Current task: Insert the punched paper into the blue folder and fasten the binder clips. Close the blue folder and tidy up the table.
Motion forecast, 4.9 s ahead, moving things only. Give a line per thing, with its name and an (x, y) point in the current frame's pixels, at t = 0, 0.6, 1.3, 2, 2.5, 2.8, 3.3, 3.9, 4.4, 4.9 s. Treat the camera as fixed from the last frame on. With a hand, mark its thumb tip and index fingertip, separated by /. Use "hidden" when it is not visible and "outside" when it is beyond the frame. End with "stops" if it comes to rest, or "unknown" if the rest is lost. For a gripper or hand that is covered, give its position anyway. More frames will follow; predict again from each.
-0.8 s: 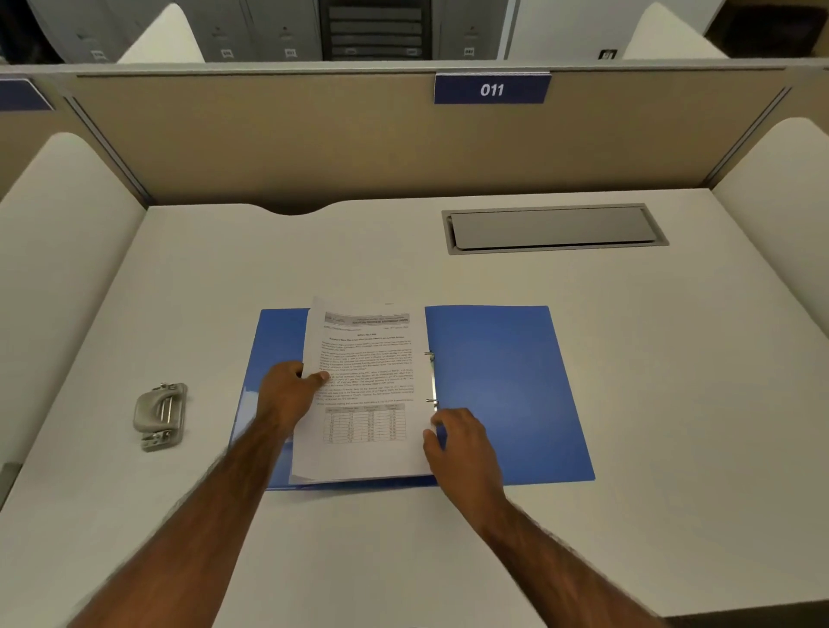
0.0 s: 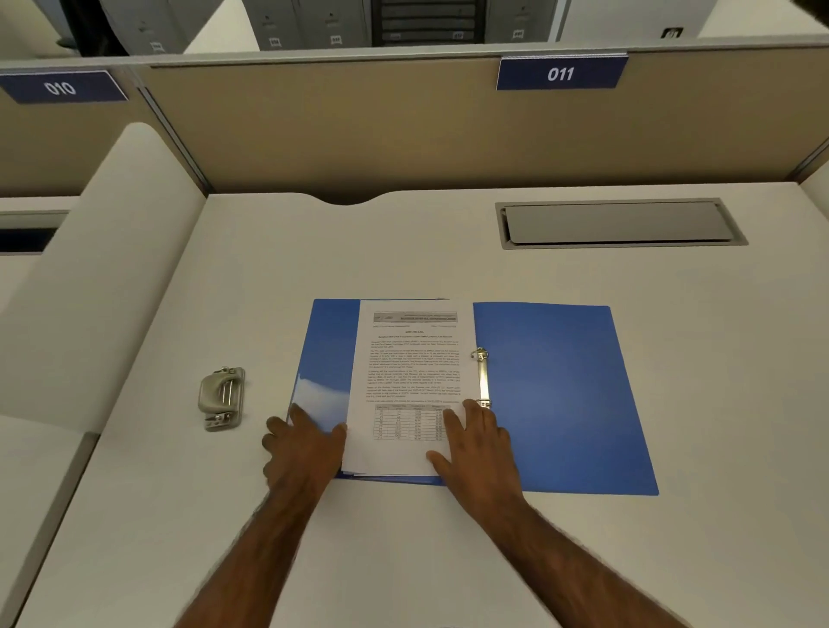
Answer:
stack of punched printed paper: (409, 386) (416, 385) (557, 335) (578, 387) (573, 398) (582, 403) (571, 401) (575, 395) stops
blue ring binder folder: (495, 392) (495, 392) (495, 392) (495, 392) (495, 392) (495, 392) (495, 392) (482, 393) (508, 384) (629, 356)
left hand: (341, 424)/(294, 415) (387, 428)/(364, 423) (604, 414)/(586, 397) (541, 406)/(509, 363) (522, 401)/(507, 365) (500, 369)/(504, 360) (454, 389)/(445, 366) (387, 459)/(388, 461) (412, 449)/(416, 426) (572, 442)/(546, 388)
right hand: (430, 458)/(450, 421) (426, 449)/(450, 403) (587, 337)/(581, 355) (622, 375)/(614, 381) (604, 406)/(598, 404) (609, 418)/(602, 406) (620, 420)/(630, 429) (470, 419)/(493, 376) (502, 384)/(502, 363) (778, 340)/(680, 347)

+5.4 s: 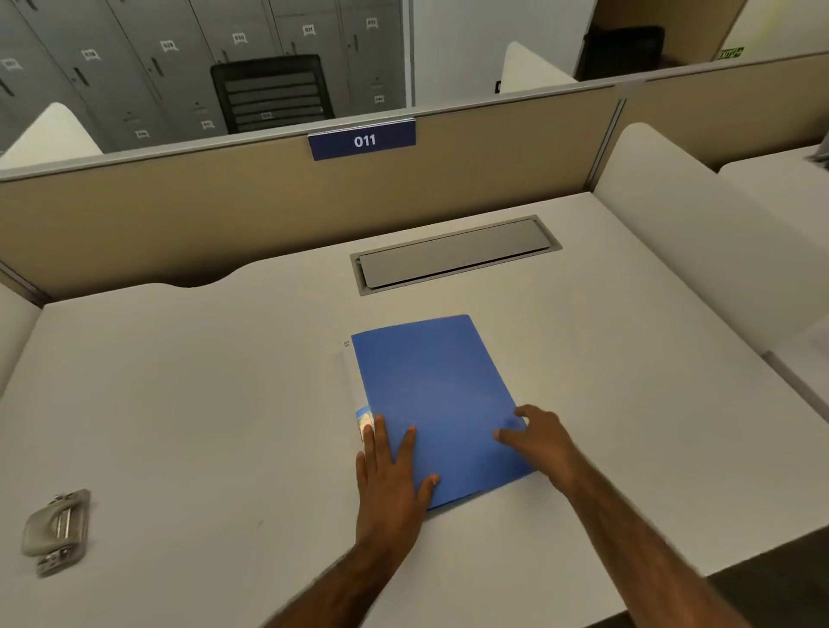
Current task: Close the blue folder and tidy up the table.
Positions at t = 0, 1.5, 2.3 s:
blue ring binder folder: (438, 404) (216, 328) (232, 304)
left hand: (434, 468)/(406, 422) (221, 367)/(210, 356) (247, 350)/(226, 326)
right hand: (492, 432)/(512, 415) (347, 356)/(344, 349) (341, 334)/(346, 325)

